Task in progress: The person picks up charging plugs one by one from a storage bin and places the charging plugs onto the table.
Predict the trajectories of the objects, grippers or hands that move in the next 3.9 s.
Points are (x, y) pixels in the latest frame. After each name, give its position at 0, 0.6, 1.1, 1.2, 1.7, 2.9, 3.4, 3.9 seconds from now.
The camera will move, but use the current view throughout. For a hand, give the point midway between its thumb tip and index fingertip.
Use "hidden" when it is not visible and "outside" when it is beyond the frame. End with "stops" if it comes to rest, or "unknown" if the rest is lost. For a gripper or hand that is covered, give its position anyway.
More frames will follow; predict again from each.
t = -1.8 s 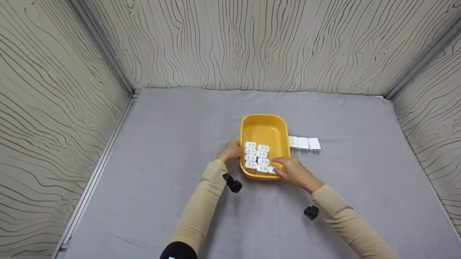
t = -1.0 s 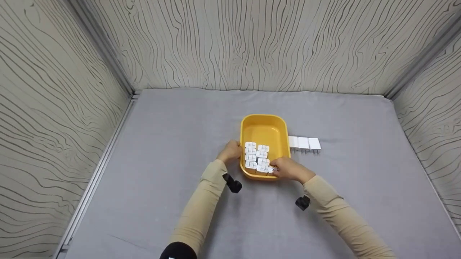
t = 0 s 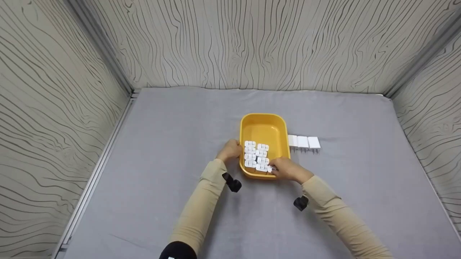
white charging plug: (270, 169) (271, 169) (272, 167) (273, 168) (275, 163) (293, 154) stops
right hand: (278, 177) (278, 177) (280, 175) (280, 176) (282, 170) (301, 161) (303, 163) (299, 164)

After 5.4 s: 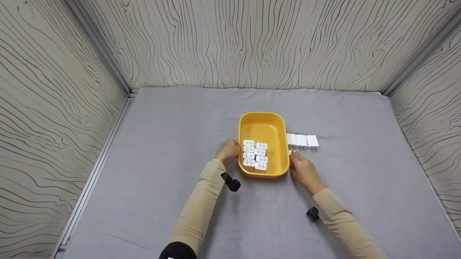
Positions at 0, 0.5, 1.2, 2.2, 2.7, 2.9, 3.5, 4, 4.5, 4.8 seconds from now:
right hand: (294, 166) (295, 169) (292, 160) (280, 159) (276, 159) (274, 156) (271, 152) (269, 151) stops

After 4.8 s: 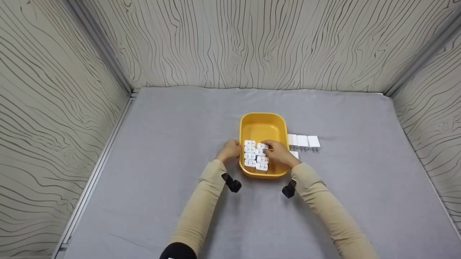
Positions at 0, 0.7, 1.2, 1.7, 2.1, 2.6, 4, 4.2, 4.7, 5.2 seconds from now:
white charging plug: (262, 146) (264, 146) (266, 147) (269, 149) (269, 149) (272, 151) (279, 158) (281, 158) (286, 156) (295, 156)
right hand: (268, 153) (269, 154) (271, 155) (272, 156) (273, 157) (274, 159) (284, 166) (285, 166) (291, 164) (299, 163)

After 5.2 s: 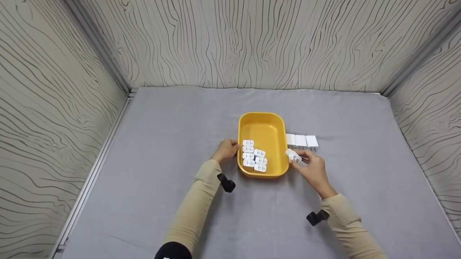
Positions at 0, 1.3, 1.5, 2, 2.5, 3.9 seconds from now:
right hand: (298, 163) (308, 168) (308, 168) (309, 166) (309, 165) (306, 168)

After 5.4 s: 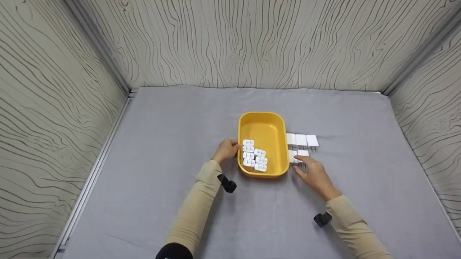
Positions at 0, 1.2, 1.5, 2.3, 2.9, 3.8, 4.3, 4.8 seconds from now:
right hand: (300, 168) (287, 167) (282, 167) (273, 166) (271, 163) (268, 158) stops

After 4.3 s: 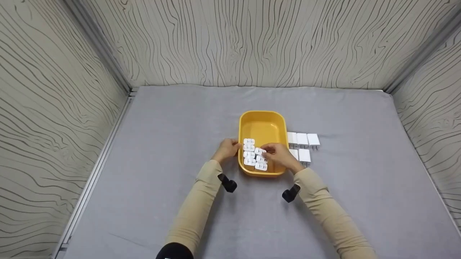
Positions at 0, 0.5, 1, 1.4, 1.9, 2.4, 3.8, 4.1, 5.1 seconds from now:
white charging plug: (260, 151) (260, 151) (261, 151) (261, 152) (262, 152) (264, 152) (272, 154) (275, 156) (282, 155)
right hand: (267, 158) (266, 158) (266, 159) (267, 159) (268, 159) (270, 159) (278, 162) (281, 164) (289, 164)

